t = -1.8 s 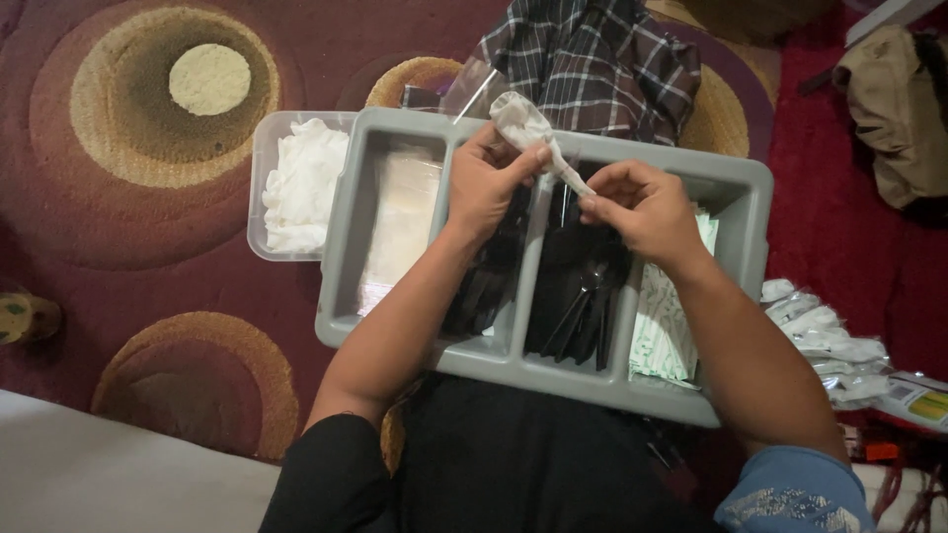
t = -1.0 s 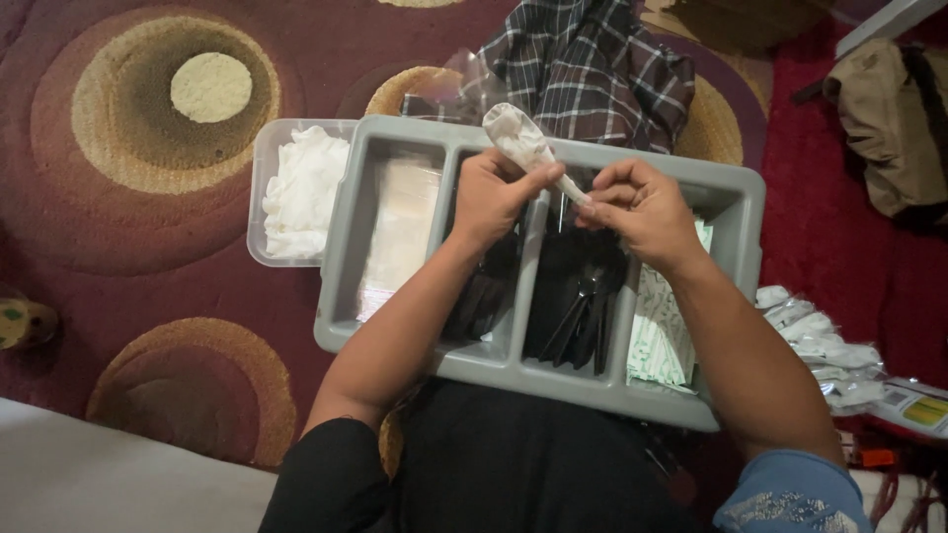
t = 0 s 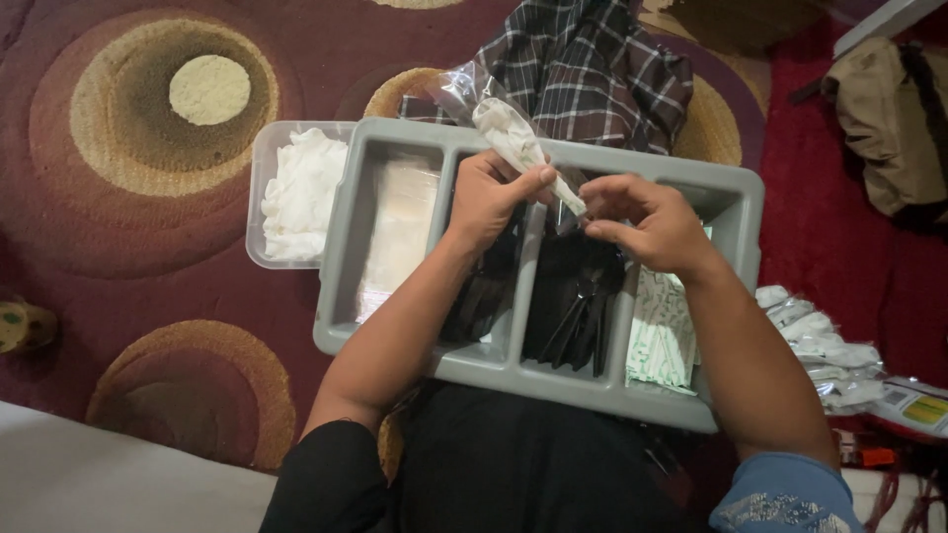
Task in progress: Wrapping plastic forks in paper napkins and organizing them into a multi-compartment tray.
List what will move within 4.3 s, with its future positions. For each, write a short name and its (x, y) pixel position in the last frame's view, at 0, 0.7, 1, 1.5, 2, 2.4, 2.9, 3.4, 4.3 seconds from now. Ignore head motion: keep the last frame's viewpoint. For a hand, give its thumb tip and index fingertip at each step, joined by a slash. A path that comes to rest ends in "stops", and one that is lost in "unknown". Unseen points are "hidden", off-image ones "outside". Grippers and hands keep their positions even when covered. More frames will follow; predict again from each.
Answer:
napkin-wrapped cutlery in clear plastic sleeve: (524, 150) (524, 146) (527, 139) (509, 133) (559, 165) (580, 191) (597, 190) (579, 168) (613, 145)
left hand: (564, 170)/(545, 185) (582, 191)/(562, 201) (590, 201)/(571, 205) (574, 183)/(542, 202) (581, 235)/(547, 235) (585, 263)/(560, 261) (587, 258)/(567, 254) (586, 235)/(575, 236) (584, 225)/(581, 232)
right hand: (586, 232)/(585, 189) (583, 227)/(589, 180) (586, 223)/(590, 178) (589, 214)/(592, 193) (615, 208)/(601, 169) (607, 224)/(588, 178) (616, 192)/(633, 146) (611, 198)/(612, 157) (612, 193)/(605, 165)

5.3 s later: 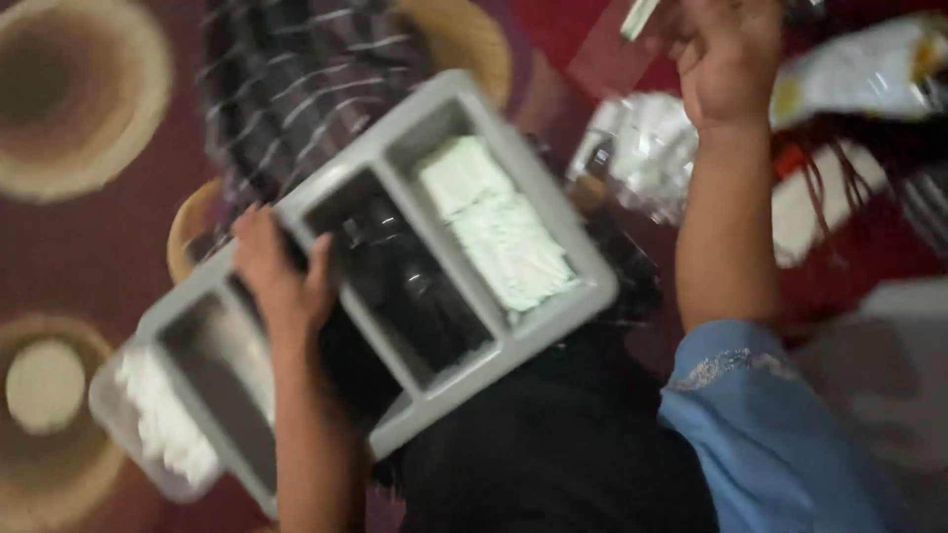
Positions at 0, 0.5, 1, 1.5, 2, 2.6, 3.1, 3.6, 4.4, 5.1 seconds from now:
napkin-wrapped cutlery in clear plastic sleeve: (640, 15) (698, 108) hidden hidden hidden hidden hidden hidden hidden hidden
white paper napkin: hidden hidden hidden hidden hidden hidden hidden (51, 366) (328, 211) (309, 204)
left hand: (328, 244)/(270, 206) (317, 239)/(271, 207) (334, 234)/(276, 201) (336, 211)/(269, 171) (332, 202)/(272, 169) (117, 357)/(120, 349) (84, 336)/(95, 334) outside (260, 200)/(249, 193) (253, 190)/(232, 177)
right hand: outside (676, 152)/(687, 127) (654, 154)/(674, 125) (288, 119)/(284, 78) (322, 153)/(321, 135) (348, 152)/(346, 133) (344, 146)/(337, 128) (335, 160)/(321, 142) (360, 193)/(317, 195) (324, 186)/(313, 192)

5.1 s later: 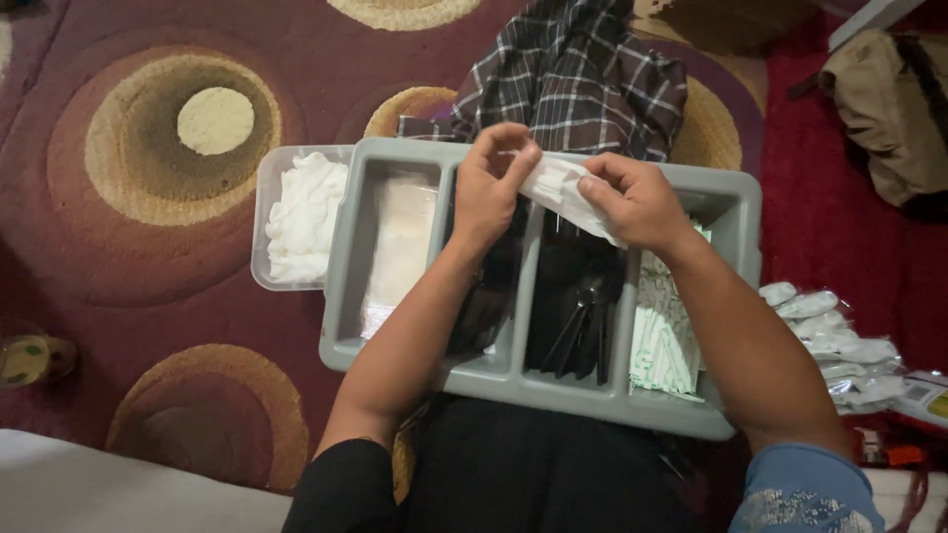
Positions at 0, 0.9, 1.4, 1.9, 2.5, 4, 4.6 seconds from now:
white paper napkin: (563, 190) (559, 173) (547, 173) (550, 226) (543, 236) (691, 132) (694, 122)
left hand: (538, 152)/(528, 133) (496, 143)/(496, 133) (473, 121)/(471, 113) (526, 168)/(523, 153) (555, 204)/(554, 189) (593, 271)/(590, 252) (586, 218)/(596, 210)
right hand: (586, 185)/(572, 183) (617, 166)/(604, 168) (616, 165)/(602, 166) (618, 192)/(626, 150) (560, 273)/(549, 251) (694, 150)/(703, 101) (684, 157)/(694, 109)

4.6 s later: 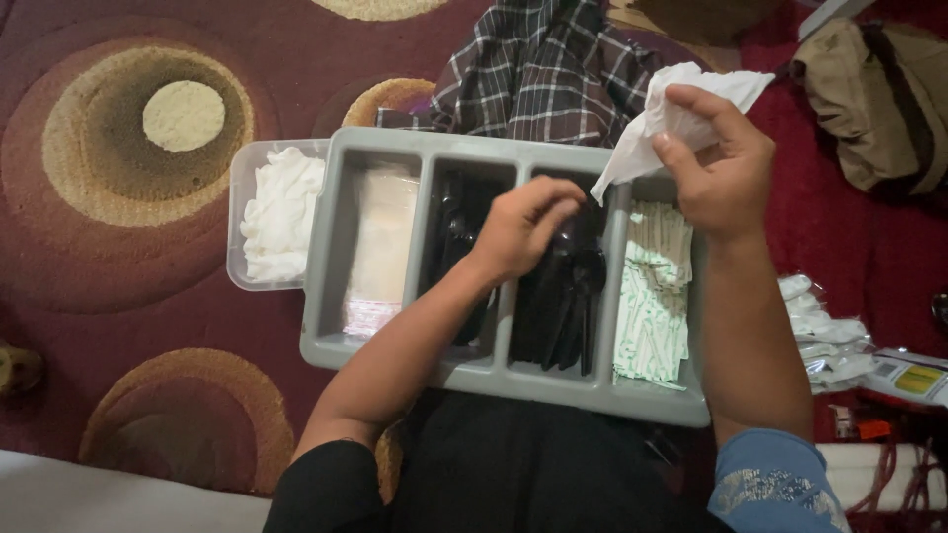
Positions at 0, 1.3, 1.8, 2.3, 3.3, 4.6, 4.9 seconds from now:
white paper napkin: (674, 110) (604, 159) (614, 155) (614, 170) (617, 169) (564, 147) (566, 146)
black plastic fork: (564, 237) (567, 214) (585, 218) (600, 201) (596, 200) (554, 173) (555, 173)
left hand: (569, 209)/(579, 200) (574, 197)/(564, 191) (578, 199)/(564, 154) (568, 197)/(576, 206) (579, 234)/(587, 212) (556, 187)/(549, 164) (557, 186)/(549, 166)
right hand: (665, 145)/(673, 96) (572, 209)/(571, 160) (608, 191)/(603, 155) (620, 168)/(620, 127) (656, 147)/(642, 106) (571, 240)/(558, 166) (663, 197)/(650, 108)

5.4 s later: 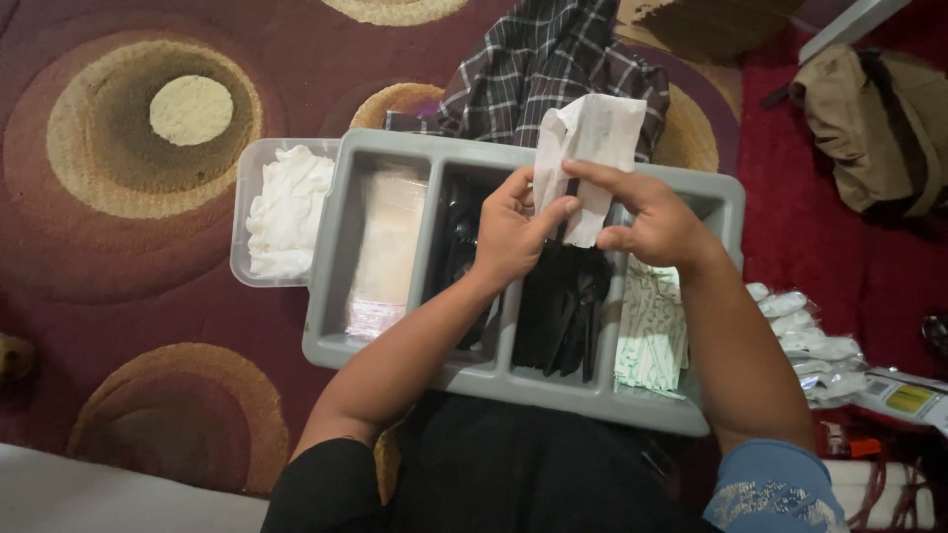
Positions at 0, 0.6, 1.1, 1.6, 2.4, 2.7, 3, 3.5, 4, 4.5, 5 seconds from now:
white paper napkin: (590, 160) (595, 154) (576, 172) (571, 181) (563, 183) (568, 186) (571, 186) (569, 194) (566, 196) (561, 209) (558, 205)
black plastic fork: (572, 185) (583, 181) (577, 199) (574, 208) (571, 208) (565, 210) stops
left hand: (575, 197)/(565, 179) (580, 207)/(561, 176) (532, 167)/(527, 133) (529, 171)/(531, 156) (533, 170)/(527, 164) (541, 179)/(539, 171) (544, 178)/(550, 170) (547, 185)/(552, 173) (541, 181)/(542, 166) (546, 180)/(545, 168) (533, 181)/(525, 159)
right hand: (597, 252)/(571, 164) (591, 213)/(576, 159) (570, 224)/(559, 189) (575, 230)/(560, 203) (573, 231)/(557, 200) (568, 235)/(551, 207) (568, 237)/(553, 210) (568, 242)/(554, 228) (570, 238)/(579, 143) (557, 244)/(543, 169) (559, 236)/(546, 177)

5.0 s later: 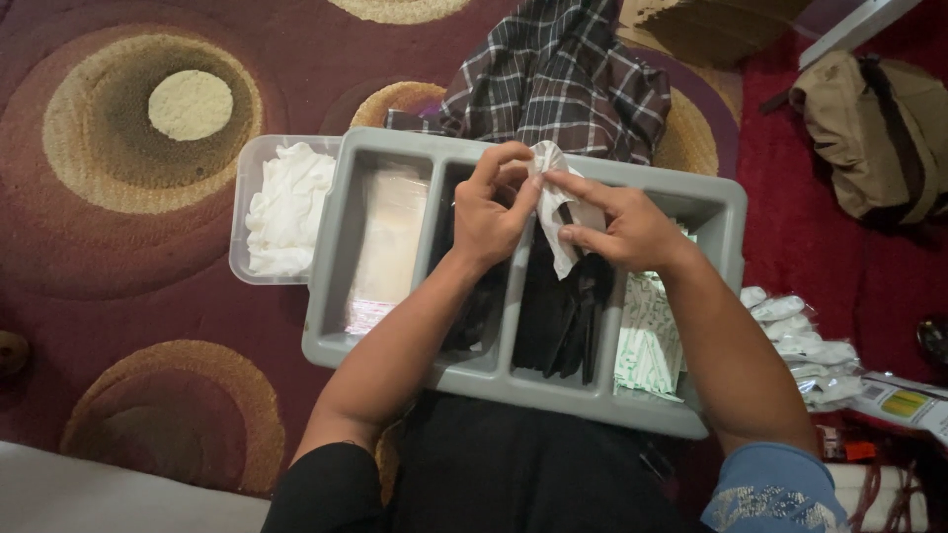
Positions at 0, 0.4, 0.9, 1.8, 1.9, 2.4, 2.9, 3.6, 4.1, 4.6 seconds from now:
white paper napkin: (561, 206) (557, 208) (557, 205) (544, 212) (541, 212) (563, 176) (586, 149) (592, 145) (587, 146) (585, 146)
black plastic fork: (563, 212) (559, 214) (557, 215) (546, 217) (543, 217) (563, 179) (583, 155) stops
left hand: (537, 181)/(530, 159) (540, 172)/(540, 160) (535, 166)/(534, 154) (538, 173)/(536, 165) (540, 174)/(537, 164) (567, 193)/(543, 155) (566, 200)/(562, 182) (583, 214)/(580, 203) (573, 205)/(561, 189) (566, 202)/(562, 189)
right hand: (562, 237)/(550, 177) (559, 236)/(544, 185) (572, 213)/(571, 167) (546, 220)/(541, 197) (547, 223)/(541, 198) (575, 204)/(574, 162) (580, 184)/(595, 135) (586, 177)/(598, 124) (581, 186)/(595, 130) (580, 185)/(595, 129)

